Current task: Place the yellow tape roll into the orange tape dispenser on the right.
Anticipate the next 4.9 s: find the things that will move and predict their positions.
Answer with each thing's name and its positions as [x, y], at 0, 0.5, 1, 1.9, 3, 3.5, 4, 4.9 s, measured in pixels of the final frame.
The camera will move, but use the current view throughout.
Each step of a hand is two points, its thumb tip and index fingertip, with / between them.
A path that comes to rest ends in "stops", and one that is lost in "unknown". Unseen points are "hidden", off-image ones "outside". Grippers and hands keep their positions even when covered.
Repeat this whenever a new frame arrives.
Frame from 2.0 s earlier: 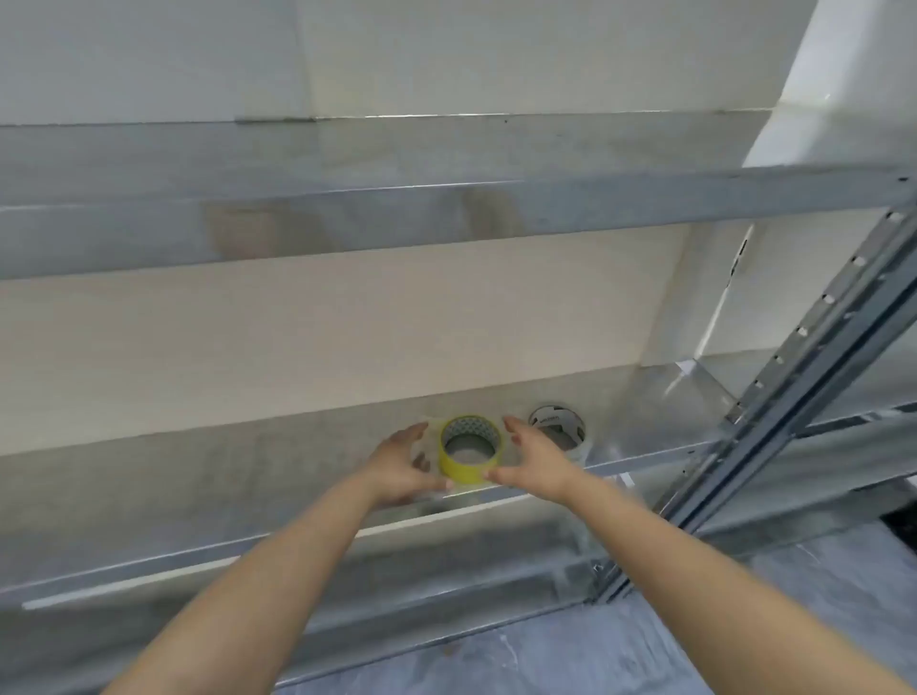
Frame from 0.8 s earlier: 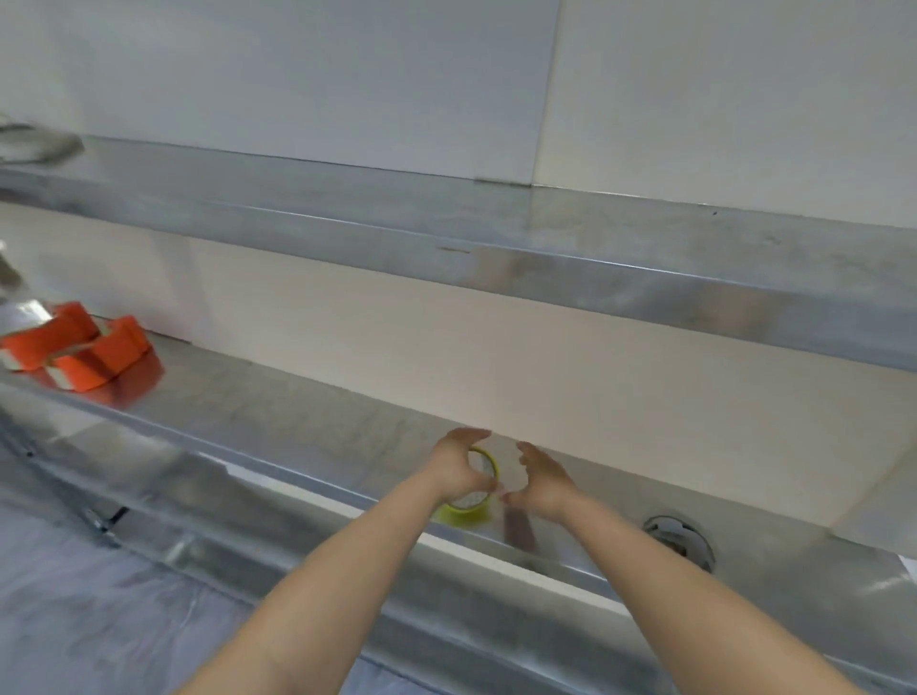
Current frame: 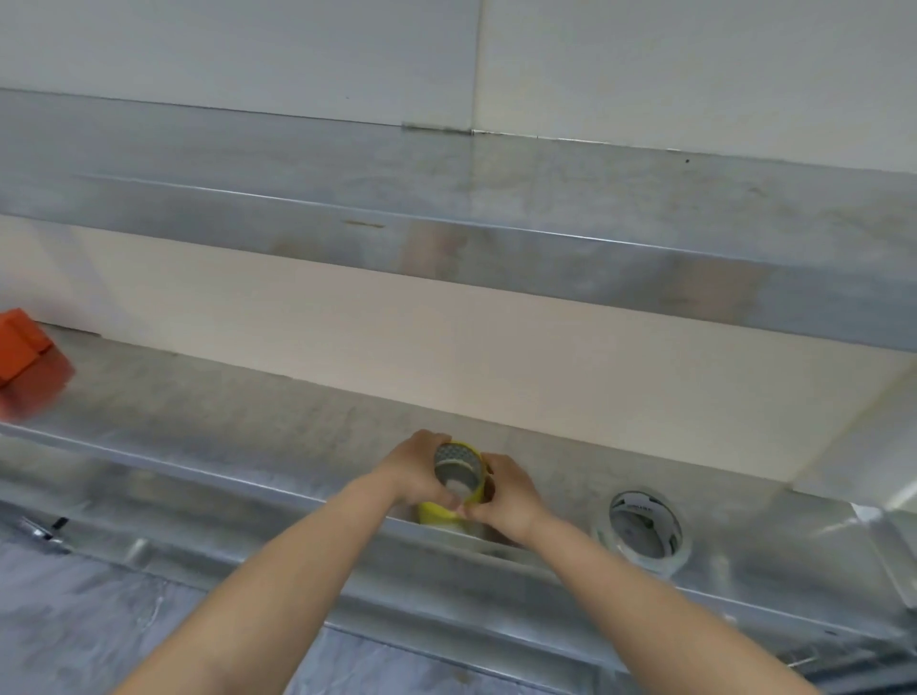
yellow tape roll: [458, 474] [452, 426] [270, 410] outside outside [3, 381] outside outside
orange tape dispenser: [17, 348] [17, 348] [17, 348] [17, 348] [17, 348] [17, 348] [17, 348] outside
left hand: [462, 507]/[451, 446] [464, 456]/[445, 389] [302, 428]/[229, 370] outside outside [10, 401]/[41, 366] outside outside
right hand: [454, 507]/[462, 469] [450, 461]/[466, 414] [269, 450]/[285, 389] outside outside/[7, 333] [5, 412]/[70, 366] outside outside

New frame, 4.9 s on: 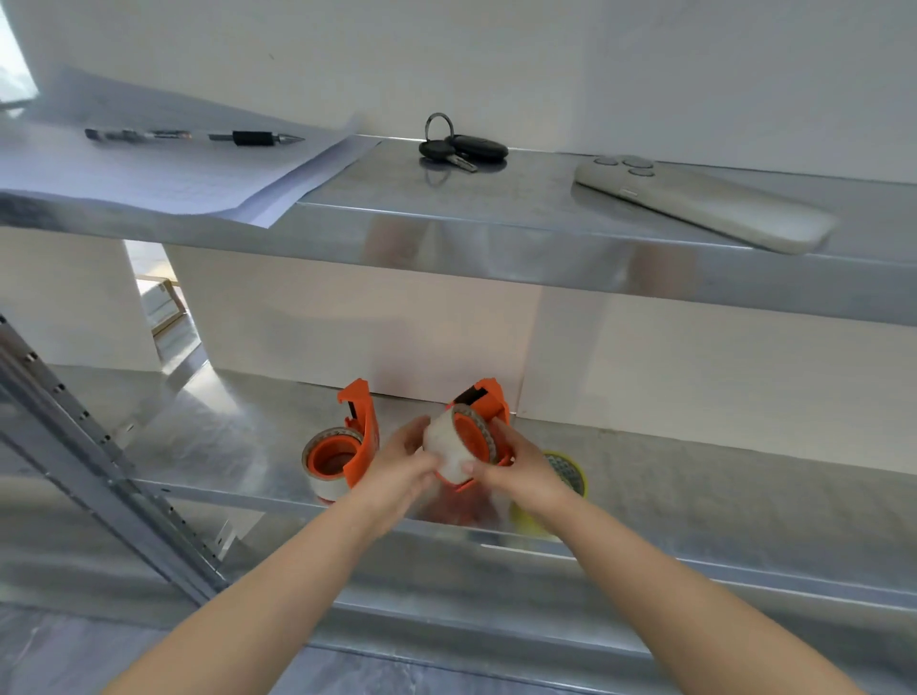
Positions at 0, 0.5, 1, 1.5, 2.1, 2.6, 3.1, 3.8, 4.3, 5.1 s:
yellow tape roll: [556, 487] [556, 487] [556, 487] [556, 487] [556, 487] [555, 451] [529, 400] [531, 416] [524, 436] [560, 430]
orange tape dispenser: [480, 427] [491, 391] [519, 412] [472, 441] [462, 446] [460, 429] [502, 418] [506, 401] [535, 396] [546, 373]
white tape roll: [458, 443] [465, 403] [506, 446] [694, 428] [767, 568] stops
left hand: [447, 457]/[440, 425] [417, 379]/[442, 379] [441, 409]/[472, 410] [410, 437]/[437, 430] [400, 445]/[415, 438] [399, 435]/[409, 428] [454, 383]/[492, 378] [457, 377]/[490, 376] [509, 393]/[518, 390] [556, 432]/[547, 395]
right hand: [460, 469]/[468, 432] [491, 453]/[503, 377] [460, 461]/[481, 371] [614, 426]/[648, 372] [578, 509]/[598, 424] [529, 454]/[560, 409] [493, 416]/[513, 340] [493, 451]/[522, 353] [501, 476]/[515, 369] [586, 386]/[596, 358]

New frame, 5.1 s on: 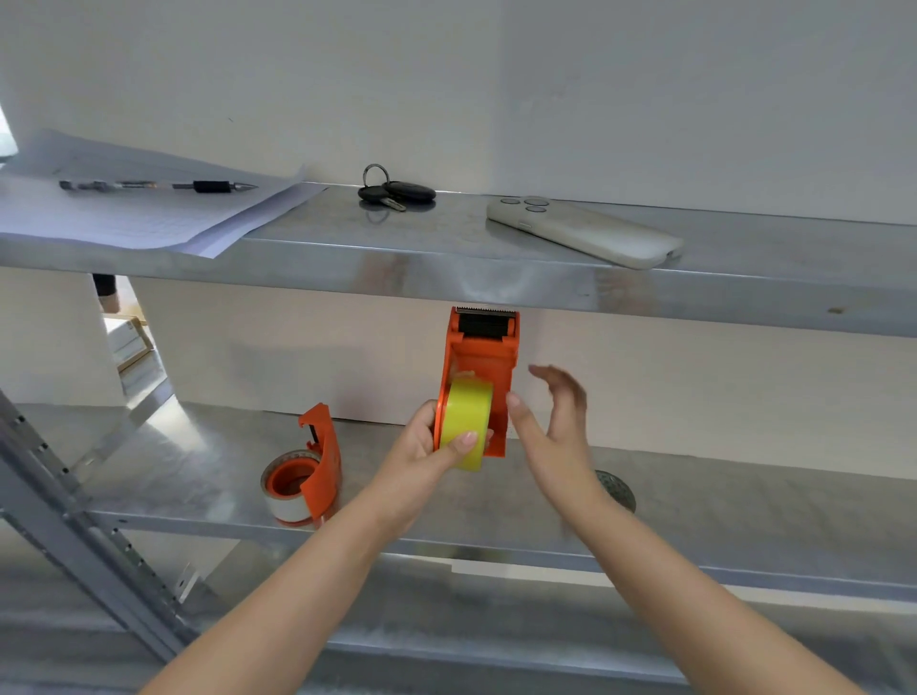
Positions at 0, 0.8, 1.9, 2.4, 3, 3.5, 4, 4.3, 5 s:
yellow tape roll: [467, 421] [470, 446] [452, 478] [442, 506] [437, 472] [440, 455] [450, 492] [442, 501] [437, 502]
orange tape dispenser: [479, 384] [489, 395] [490, 456] [483, 479] [474, 435] [461, 417] [460, 470] [457, 485] [454, 485]
left hand: [480, 432]/[476, 401] [477, 441]/[484, 424] [457, 453]/[470, 468] [481, 510]/[461, 492] [439, 454]/[442, 452] [429, 416]/[458, 436] [423, 455]/[425, 505] [419, 469]/[412, 517] [448, 503]/[420, 484]
right hand: [510, 392]/[521, 368] [469, 384]/[468, 387] [538, 328]/[537, 339] [577, 315]/[578, 315] [481, 411]/[449, 430] [473, 428]/[468, 407] [481, 460]/[473, 454] [473, 482]/[462, 474] [467, 478]/[477, 493]

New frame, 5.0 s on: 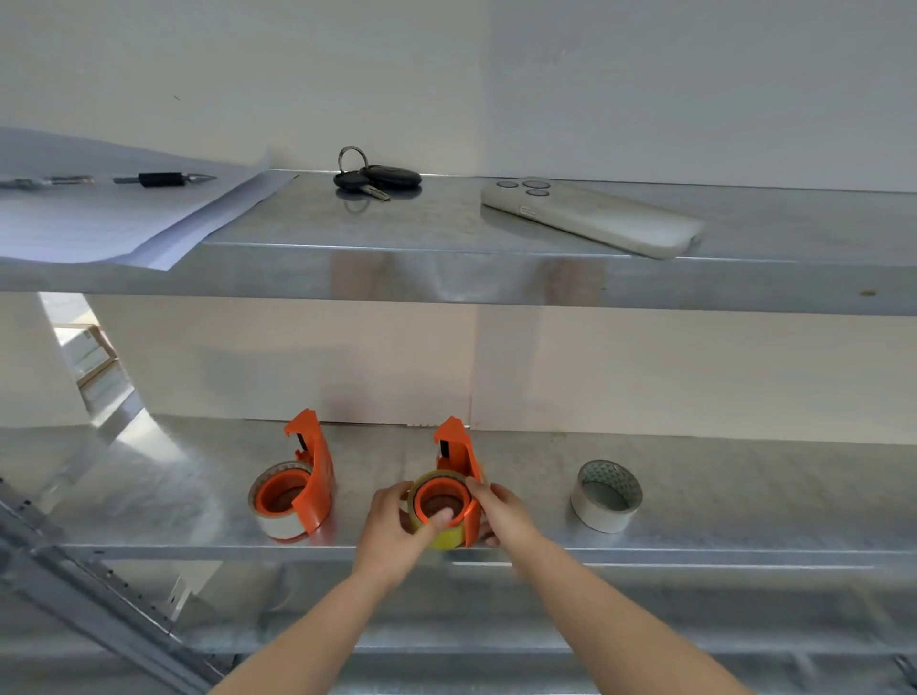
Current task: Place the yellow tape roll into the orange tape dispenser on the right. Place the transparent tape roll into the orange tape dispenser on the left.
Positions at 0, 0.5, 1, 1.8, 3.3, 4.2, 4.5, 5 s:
white tape roll: [606, 494] [606, 494] [606, 494] [830, 493] outside outside outside hidden
left hand: [451, 508]/[420, 488] [455, 538]/[426, 484] [533, 530]/[485, 418] [824, 536]/[810, 469] outside outside outside outside
right hand: [468, 479]/[479, 491] [466, 488]/[474, 484] [587, 459]/[634, 427] [820, 527]/[840, 498] outside outside outside outside

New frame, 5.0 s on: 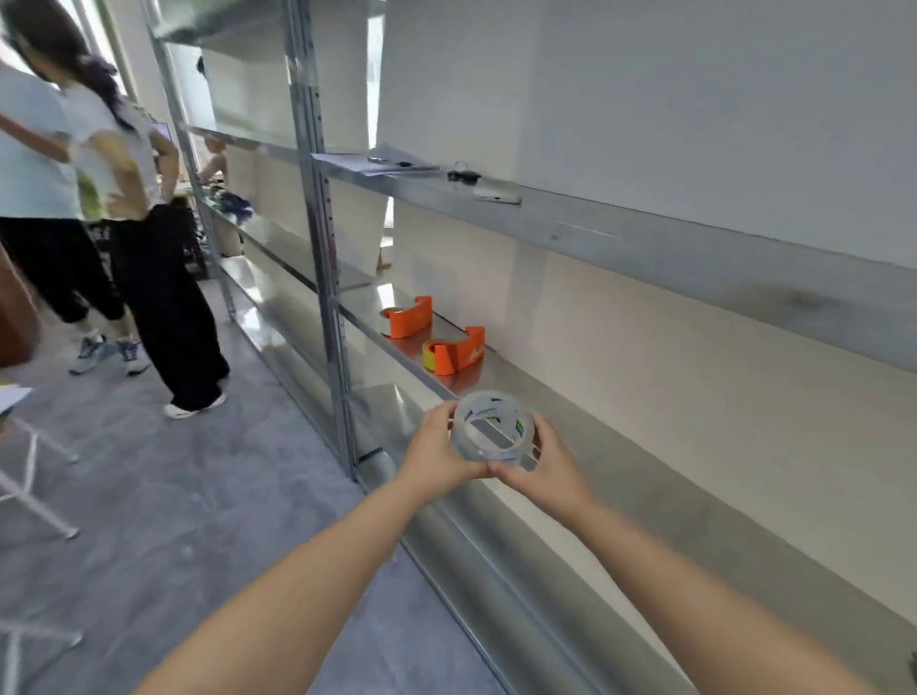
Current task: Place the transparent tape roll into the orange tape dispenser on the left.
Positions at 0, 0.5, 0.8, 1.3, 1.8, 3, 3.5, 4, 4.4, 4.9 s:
transparent tape roll: [491, 428] [323, 345] [340, 315] [382, 297] [380, 287] [358, 261] stops
orange tape dispenser: [410, 318] [410, 318] [410, 318] [410, 318] [410, 318] [406, 315] [389, 278] [385, 261] [380, 267] [394, 276]
white tape roll: [390, 321] [390, 321] [390, 321] [390, 321] [390, 321] [384, 302] [361, 258] [353, 235] [345, 227] [355, 214]
left hand: [504, 470]/[474, 408] [345, 381]/[330, 343] [358, 350]/[350, 312] [394, 338]/[395, 309] [397, 330]/[414, 313] [395, 323]/[393, 309] [376, 298]/[383, 271] [362, 253]/[377, 262] [365, 254]/[381, 264] [385, 254]/[396, 261]
right hand: [486, 469]/[507, 416] [329, 380]/[349, 339] [347, 349]/[367, 318] [384, 332]/[405, 317] [389, 329]/[416, 320] [394, 321]/[426, 307] [358, 277]/[382, 269] [361, 264]/[388, 261] [358, 269]/[381, 256] [383, 272]/[422, 259]

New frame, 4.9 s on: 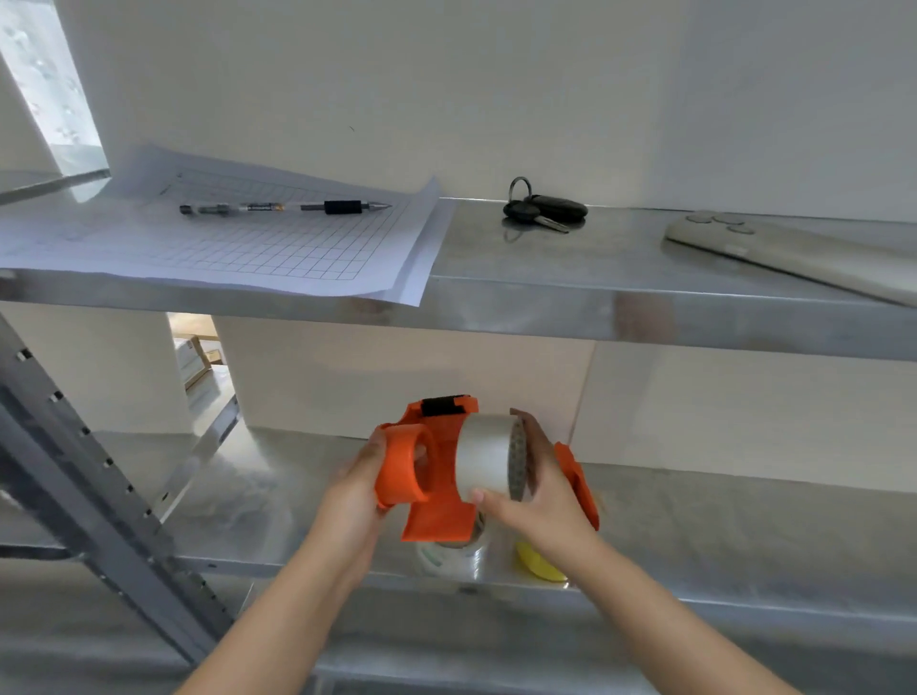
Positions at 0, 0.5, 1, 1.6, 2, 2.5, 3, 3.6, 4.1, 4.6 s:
transparent tape roll: [451, 543] [451, 543] [451, 543] [425, 520] [337, 445] [275, 539] [275, 547] [248, 606] [264, 599] [254, 627]
orange tape dispenser: [428, 467] [376, 462] [350, 461] [333, 474] [343, 469] [402, 463] [379, 446] [391, 501] [408, 512] [401, 537]
white tape roll: [490, 457] [698, 524] [689, 541] stops
left hand: [379, 432]/[414, 433] [327, 425]/[361, 433] [313, 432]/[345, 435] [298, 476]/[326, 473] [305, 453]/[338, 456] [379, 493]/[391, 467] [396, 543]/[383, 490] [395, 574]/[391, 517] [382, 525]/[380, 520] [365, 560]/[374, 540]
right hand: [464, 496]/[499, 409] [680, 542]/[717, 487] [619, 516]/[662, 447] [410, 531]/[434, 457] [396, 470]/[431, 367] [366, 554]/[379, 430] [444, 418]/[432, 424] [405, 426]/[427, 421] [457, 417]/[471, 399] [484, 408]/[490, 412]

